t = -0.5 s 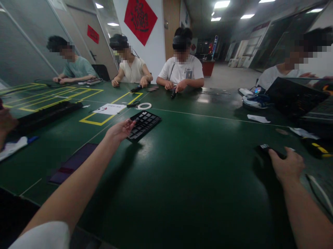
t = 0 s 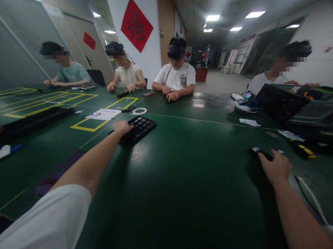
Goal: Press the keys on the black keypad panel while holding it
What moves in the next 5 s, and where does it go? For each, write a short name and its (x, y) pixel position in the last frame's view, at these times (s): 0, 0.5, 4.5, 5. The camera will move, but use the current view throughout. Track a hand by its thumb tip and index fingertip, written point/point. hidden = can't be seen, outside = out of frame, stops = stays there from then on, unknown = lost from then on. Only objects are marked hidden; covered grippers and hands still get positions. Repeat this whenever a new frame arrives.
black keypad grid panel: (135, 130) (135, 131) (210, 162) (209, 161)
left hand: (134, 126)/(129, 129) (134, 127)/(130, 129) (191, 159)/(193, 158) (195, 159)/(191, 153)

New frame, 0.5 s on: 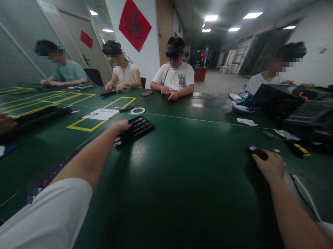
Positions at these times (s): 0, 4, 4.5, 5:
black keypad grid panel: (133, 131) (207, 161) (207, 161) (195, 147)
left hand: (131, 127)/(127, 129) (189, 158)/(190, 157) (193, 159)/(188, 153) (184, 149)/(177, 148)

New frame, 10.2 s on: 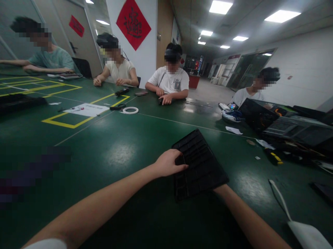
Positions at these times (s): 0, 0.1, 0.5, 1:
black keypad grid panel: (198, 165) (197, 165) (130, 125) hidden
left hand: (188, 167)/(183, 159) (186, 164)/(181, 158) (132, 127)/(121, 131) unknown

